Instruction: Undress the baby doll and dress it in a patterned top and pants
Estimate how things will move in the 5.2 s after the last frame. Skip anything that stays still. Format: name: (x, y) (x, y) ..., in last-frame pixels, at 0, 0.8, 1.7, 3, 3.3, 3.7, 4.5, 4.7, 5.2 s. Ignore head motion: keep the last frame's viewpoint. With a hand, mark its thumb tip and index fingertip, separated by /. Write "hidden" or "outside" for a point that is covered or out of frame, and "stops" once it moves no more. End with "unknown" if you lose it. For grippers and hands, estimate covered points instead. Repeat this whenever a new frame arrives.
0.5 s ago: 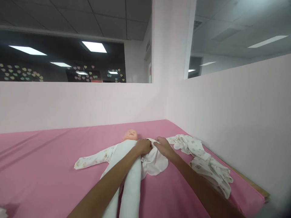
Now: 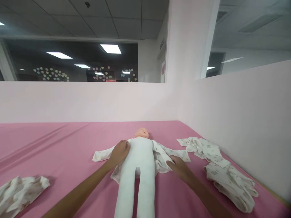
white patterned baby top: (156, 154) (154, 155) (137, 155) (137, 154) stops
left hand: (130, 143)/(129, 146) (125, 150)/(124, 154) (140, 147)/(139, 139) (138, 136)/(138, 139) (139, 137)/(140, 141) (141, 135)/(141, 138) (138, 138)/(138, 141) (137, 138)/(137, 140) (139, 138)/(139, 136)
right hand: (168, 161)/(173, 164) (156, 149)/(155, 153) (150, 163)/(152, 156) (144, 135)/(143, 140) (144, 135)/(145, 141) (144, 135)/(145, 141) (141, 136)/(139, 141) (140, 138)/(138, 142) (142, 138)/(137, 139)

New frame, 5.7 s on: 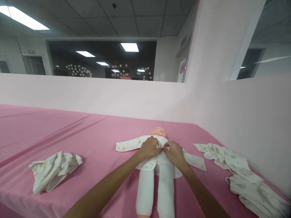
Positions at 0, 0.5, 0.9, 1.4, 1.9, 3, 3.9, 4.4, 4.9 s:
left hand: (160, 148)/(157, 147) (157, 141)/(154, 147) (157, 143)/(157, 146) (156, 144)/(154, 149) (157, 142)/(154, 147) (155, 151)/(154, 156) (155, 155)/(152, 159) (157, 153)/(155, 158) (159, 154)/(156, 157)
right hand: (165, 147)/(164, 146) (164, 145)/(164, 149) (162, 142)/(160, 144) (161, 147)/(157, 148) (162, 149)/(160, 141) (165, 156)/(161, 151) (161, 157)/(157, 152) (164, 157)/(161, 155) (161, 154)/(159, 152)

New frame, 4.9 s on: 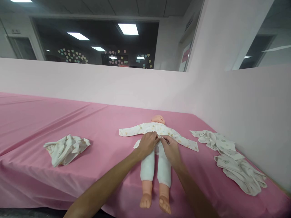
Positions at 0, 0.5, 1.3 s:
right hand: (162, 137)/(159, 136) (160, 139)/(157, 136) (159, 142)/(157, 134)

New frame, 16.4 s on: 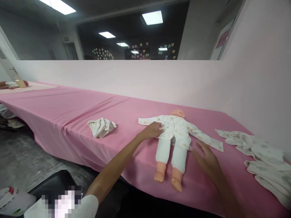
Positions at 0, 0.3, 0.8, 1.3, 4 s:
white patterned baby pants: (101, 127) (101, 127) (99, 127) (113, 116) (148, 190)
left hand: (163, 129)/(163, 124) (159, 128)/(159, 127) (108, 126)/(107, 127) (107, 107)/(106, 111) (131, 191)/(134, 173)
right hand: (191, 147)/(194, 140) (186, 144)/(186, 140) (188, 145)/(187, 141) (188, 146)/(188, 141) unknown

